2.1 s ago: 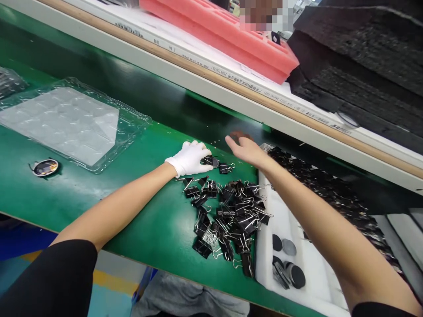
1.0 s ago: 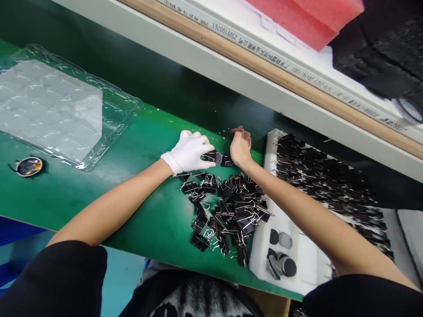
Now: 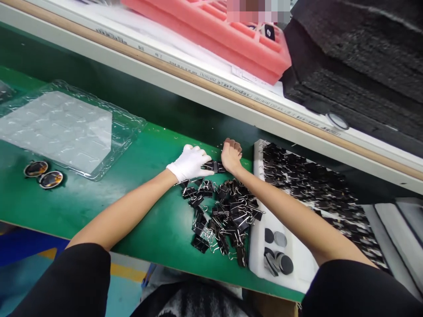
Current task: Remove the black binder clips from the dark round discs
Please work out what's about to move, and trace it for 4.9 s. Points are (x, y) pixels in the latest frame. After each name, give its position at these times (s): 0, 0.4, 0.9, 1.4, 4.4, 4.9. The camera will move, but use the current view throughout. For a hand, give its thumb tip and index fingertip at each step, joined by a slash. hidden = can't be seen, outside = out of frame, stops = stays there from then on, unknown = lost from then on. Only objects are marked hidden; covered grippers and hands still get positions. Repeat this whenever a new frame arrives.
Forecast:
dark round disc with binder clips: (215, 166) (215, 162) (214, 163) (359, 238) hidden hidden
left hand: (213, 172)/(207, 162) (210, 157)/(208, 157) (208, 151)/(204, 158) (214, 153)/(213, 150) (72, 182)/(57, 168) (155, 187)/(162, 175)
right hand: (225, 142)/(222, 143) (227, 134)/(219, 143) (219, 163)/(216, 160) (371, 252)/(360, 238) unknown

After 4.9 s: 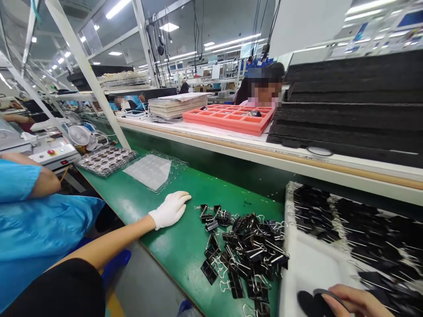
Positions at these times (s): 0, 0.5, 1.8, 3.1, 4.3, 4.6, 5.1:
black binder clip: hidden hidden hidden (233, 208) (245, 203) stops
left hand: (184, 205)/(191, 198) (198, 199)/(203, 185) (236, 206)/(238, 189) (233, 204)/(239, 193) (229, 201)/(236, 183) (234, 202)/(238, 182) (237, 204)/(240, 184)

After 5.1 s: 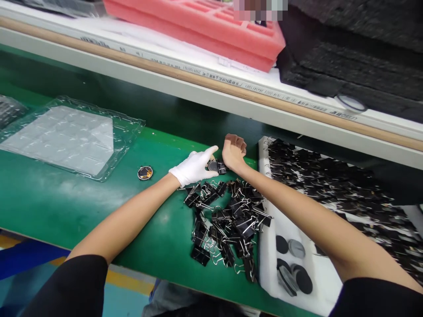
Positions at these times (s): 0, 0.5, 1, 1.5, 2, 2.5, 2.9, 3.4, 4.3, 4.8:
dark round disc: (212, 166) (210, 164) (204, 164) (206, 166) (210, 163) (214, 162) (218, 164) (217, 160) (334, 182) (369, 277)
black binder clip: (221, 167) hidden hidden hidden (205, 163) (207, 161) (211, 163) (209, 157) (323, 180) (342, 266)
black binder clip: hidden (221, 186) (227, 159) (221, 167) (220, 166) (224, 166) (225, 166) (225, 161) (342, 181) (377, 278)
left hand: (216, 173)/(218, 149) (209, 177)/(219, 157) (204, 177)/(198, 158) (210, 176)/(202, 163) (213, 172)/(210, 155) (212, 169)/(212, 155) (216, 170)/(217, 157) (213, 164)/(215, 150) (209, 146)/(210, 146) (208, 149)/(212, 147)
right hand: (227, 137)/(224, 138) (222, 184)/(219, 184) (232, 157)/(236, 160) (227, 165)/(230, 172) (216, 135)/(226, 144) (226, 139)/(223, 139) (228, 140)/(225, 138) (236, 130)/(224, 136) (348, 196)/(334, 178) (381, 288)/(365, 274)

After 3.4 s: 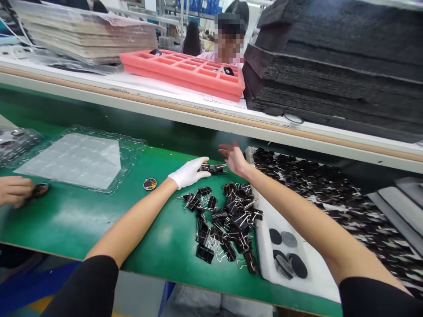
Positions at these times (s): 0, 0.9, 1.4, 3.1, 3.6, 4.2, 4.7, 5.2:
round watch part with orange circuit: (150, 184) (150, 184) (150, 184) (166, 180) (197, 173) hidden hidden hidden
dark round disc: (212, 168) (297, 172) (349, 252) hidden hidden hidden hidden hidden
black binder clip: (206, 166) (289, 172) (327, 247) hidden hidden hidden hidden hidden
black binder clip: (219, 169) (303, 171) (359, 255) hidden hidden hidden hidden hidden
dark round disc: (289, 239) (289, 239) (289, 239) hidden (214, 165) (199, 171) (200, 172) (201, 174)
left hand: (209, 172)/(209, 161) (204, 157)/(205, 157) (204, 160)/(207, 158) (176, 187)/(169, 177) (204, 182)/(196, 172) (205, 179)/(196, 169) (204, 180)/(200, 167) (204, 182)/(200, 172)
right hand: (225, 143)/(215, 148) (306, 180)/(297, 170) (359, 259)/(346, 251) unknown

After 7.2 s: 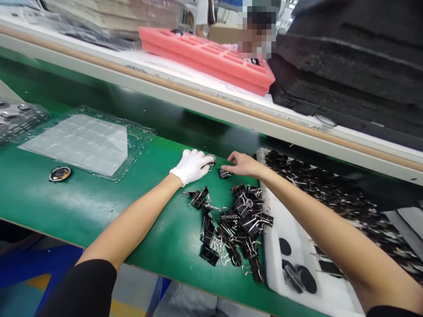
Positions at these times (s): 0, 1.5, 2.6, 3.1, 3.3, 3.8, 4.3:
dark round disc: (211, 162) (216, 169) (219, 170) (269, 198) (298, 215) outside (367, 288)
black binder clip: hidden (208, 167) (212, 168) (259, 196) (287, 212) (403, 280) (343, 280)
black binder clip: (225, 173) (225, 175) (226, 174) (276, 201) (307, 217) outside (394, 299)
left hand: (209, 167)/(212, 162) (213, 173)/(210, 164) (218, 173)/(218, 165) (213, 159)/(212, 173) (214, 157)/(212, 170) (222, 157)/(216, 164) (221, 158)/(217, 165)
right hand: (223, 170)/(228, 167) (224, 148)/(225, 151) (227, 149)/(224, 154) unknown

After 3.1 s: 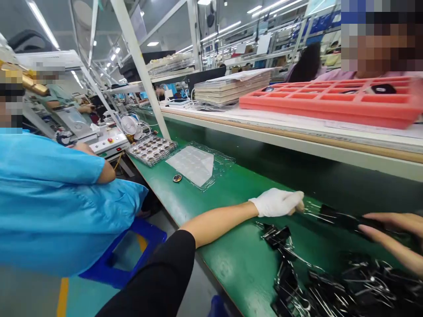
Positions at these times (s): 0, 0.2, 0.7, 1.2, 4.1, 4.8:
black binder clip: (417, 287) outside hidden hidden hidden hidden
round watch part with orange circuit: (177, 178) (177, 178) hidden hidden (277, 208) (312, 218)
dark round disc: hidden hidden hidden hidden outside (323, 220)
left hand: (304, 195)/(301, 212) (306, 193)/(302, 208) (320, 195)/(310, 202) (318, 196)/(310, 204) (287, 220)/(283, 207) (325, 231)/(315, 216)

